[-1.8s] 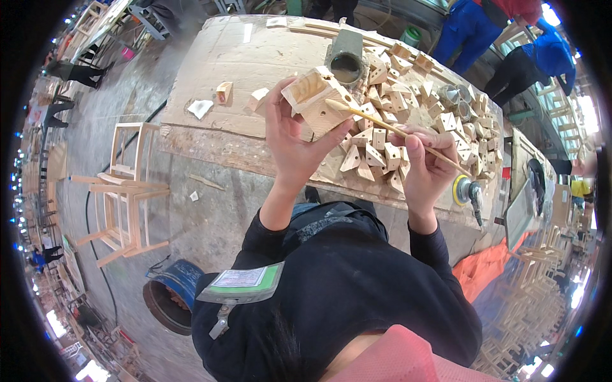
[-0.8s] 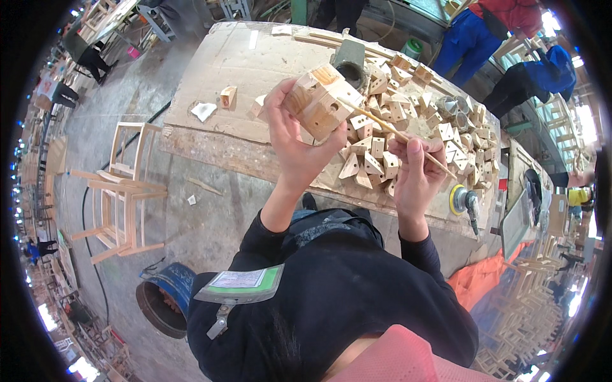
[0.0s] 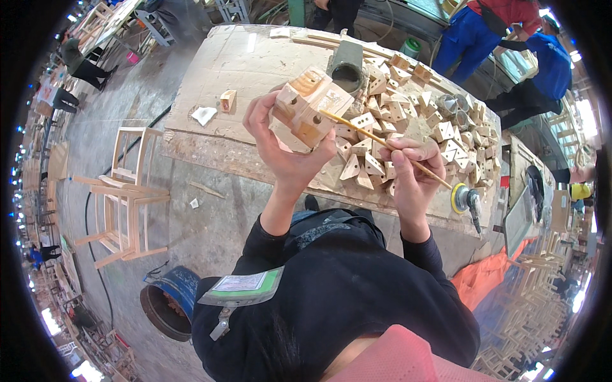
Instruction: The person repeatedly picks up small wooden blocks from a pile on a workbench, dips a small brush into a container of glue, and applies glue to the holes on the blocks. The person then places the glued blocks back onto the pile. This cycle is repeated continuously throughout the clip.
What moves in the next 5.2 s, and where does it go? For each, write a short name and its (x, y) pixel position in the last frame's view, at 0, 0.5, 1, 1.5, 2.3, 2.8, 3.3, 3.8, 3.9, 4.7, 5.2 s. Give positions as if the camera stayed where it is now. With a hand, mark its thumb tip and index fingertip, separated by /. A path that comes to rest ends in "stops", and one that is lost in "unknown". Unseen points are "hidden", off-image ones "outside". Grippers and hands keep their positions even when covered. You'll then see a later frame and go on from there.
thin wooden glue brush: (386, 144) (388, 147) (379, 130) (424, 145) (459, 175) (443, 163) (439, 147) (432, 175) (425, 176) (417, 177) (416, 176)
pair of drilled wooden blocks: (312, 106) (307, 104) (302, 102) (299, 31) (331, 36) stops
left hand: (328, 131)/(276, 95) (323, 130)/(268, 94) (319, 127)/(266, 90) (314, 35)/(294, 27) (302, 44)/(288, 36) (326, 149)/(326, 154) (320, 149)/(319, 153) (311, 154)/(315, 158) stops
right hand: (397, 154)/(408, 155) (397, 155)/(409, 157) (380, 147)/(387, 149) (423, 155)/(426, 162) (463, 176)/(463, 169) (446, 155)/(436, 148) (446, 157)/(433, 147) (417, 164)/(419, 157) (405, 168)/(410, 159) (395, 174)/(405, 162) (396, 173)/(405, 161)

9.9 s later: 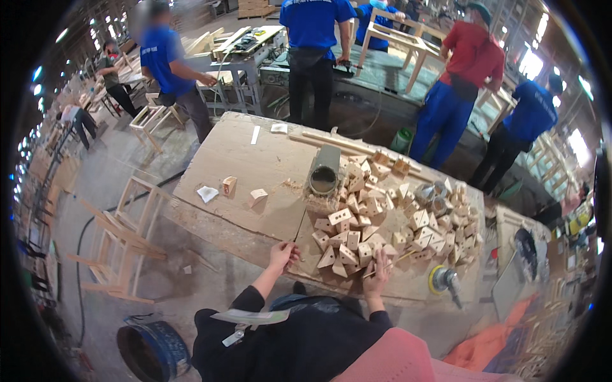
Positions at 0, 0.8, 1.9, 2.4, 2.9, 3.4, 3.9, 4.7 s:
thin wooden glue brush: (388, 265) (387, 260) (485, 252) hidden hidden hidden hidden (426, 261)
triangular drilled wooden block: hidden hidden hidden hidden hidden hidden (379, 237) (403, 245)
triangular drilled wooden block: hidden hidden hidden hidden hidden (450, 245) (415, 246) (414, 250)
left hand: (293, 242)/(296, 245) (290, 243)/(291, 245) (320, 257)/(315, 243) (347, 254)/(350, 242) (381, 253)/(365, 236) (378, 249)/(370, 237) (374, 245)/(374, 227) (393, 251)/(402, 243)
right hand: (372, 261)/(379, 248) (368, 264)/(376, 250) (464, 262)/(473, 251) (448, 256)/(456, 244) (457, 256)/(464, 245) (450, 249)/(454, 242) (425, 245)/(417, 237) (419, 259)/(416, 242)

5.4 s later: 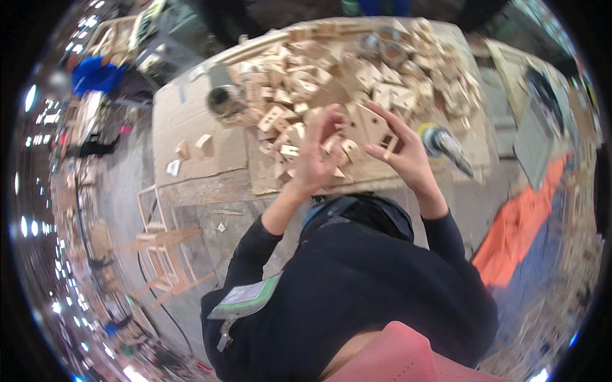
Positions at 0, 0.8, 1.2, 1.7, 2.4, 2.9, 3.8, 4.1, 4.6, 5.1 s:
thin wooden glue brush: (390, 145) (439, 144) (440, 137) (441, 129) (465, 151) (416, 136) (266, 159) (227, 148) (232, 108) (252, 90)
triangular drilled wooden block: (356, 125) (390, 158) (399, 167) (395, 167) (395, 160) (392, 154) (240, 138) (207, 159) (190, 155) (187, 155)
triangular drilled wooden block: (374, 127) (397, 156) (403, 164) (399, 160) (401, 155) (400, 143) (243, 123) (209, 144) (189, 145) (187, 145)
orbital sander with yellow pad: (437, 141) (437, 141) (436, 143) (426, 166) (438, 145) (431, 137) stops
left hand: (343, 140)/(339, 109) (388, 171)/(406, 149) (397, 180)/(402, 151) (399, 179)/(400, 152) (403, 172)/(394, 143) (405, 170)/(395, 129) (232, 145)/(249, 121) (204, 171)/(216, 143) (188, 163)/(193, 141) (185, 161)/(190, 141)
right hand: (369, 150)/(374, 107) (419, 171)/(418, 139) (438, 155)/(447, 129) (426, 168)/(430, 147) (437, 154)/(447, 133) (405, 140)/(394, 134) (252, 141)/(249, 120) (222, 158)/(217, 137) (232, 107)/(231, 101) (243, 92)/(250, 91)

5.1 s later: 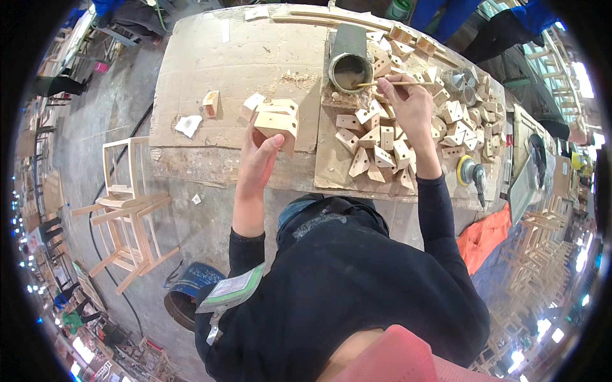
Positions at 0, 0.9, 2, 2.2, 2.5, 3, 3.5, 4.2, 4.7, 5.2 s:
thin wooden glue brush: (394, 84) (388, 87) (402, 132) (404, 138) (413, 131) (411, 147) (416, 151) (390, 172) (405, 149) (397, 158)
triangular drilled wooden block: (275, 127) (294, 117) (306, 130) (306, 133) (312, 137) (310, 134) (332, 125) (331, 118) (327, 125) (318, 122)
triangular drilled wooden block: (279, 111) (309, 107) (336, 120) (336, 122) (344, 129) (343, 125) (318, 99) (305, 97) (300, 104) (286, 105)
left hand: (281, 136)/(274, 105) (286, 121)/(295, 104) (280, 135)/(321, 104) (287, 124)/(328, 99) (274, 122)/(336, 108) (274, 123)/(336, 108) (357, 146)/(304, 88) (352, 142)/(285, 91) (343, 143)/(273, 105) (334, 140)/(262, 110)
right hand: (384, 81)/(385, 83) (398, 87)/(390, 86) (416, 134)/(411, 130) (421, 138)/(420, 136) (428, 134)/(428, 130) (426, 146)/(430, 144) (424, 156)/(433, 159) (400, 180)/(410, 179) (418, 156)/(424, 162) (401, 169)/(416, 175)

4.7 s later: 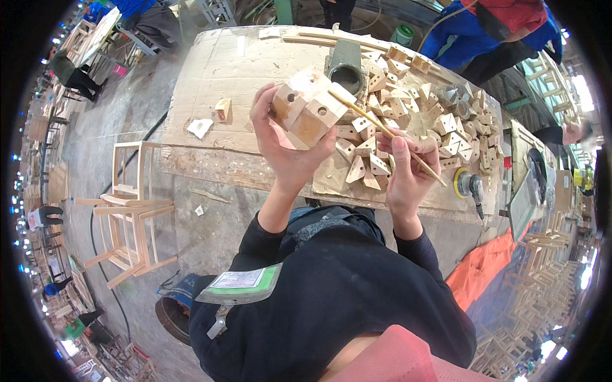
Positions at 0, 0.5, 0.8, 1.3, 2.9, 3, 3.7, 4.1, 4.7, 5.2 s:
thin wooden glue brush: (388, 134) (379, 140) (384, 136) (381, 133) (493, 159) (497, 160) hidden hidden hidden (472, 190)
triangular drilled wooden block: (319, 116) (312, 113) (313, 111) (317, 105) (374, 36) (374, 36) hidden hidden hidden hidden
triangular drilled wooden block: (297, 95) (286, 97) (285, 95) (288, 90) (368, 34) (368, 34) hidden hidden hidden hidden
triangular drilled wooden block: hidden hidden hidden hidden hidden hidden (388, 120) (408, 142) (449, 155) (455, 169)
triangular drilled wooden block: hidden hidden hidden hidden hidden hidden hidden (502, 154) (471, 160) (462, 170)
left hand: (332, 128)/(274, 89) (325, 127)/(265, 94) (323, 127)/(263, 94) (322, 124)/(264, 92) (351, 84)/(340, 69) (376, 106)/(367, 91) (392, 125)/(383, 116) (403, 137)/(403, 133) (447, 156)/(442, 142) (457, 164)/(450, 154)
right hand: (400, 140)/(407, 146) (384, 150)/(398, 154) (387, 148)/(401, 151) (382, 147)/(396, 148) (495, 157)/(488, 149) (497, 157)/(490, 148) (494, 171)/(499, 168) (494, 159)/(502, 154) (481, 166)/(469, 157) (469, 180)/(457, 169)

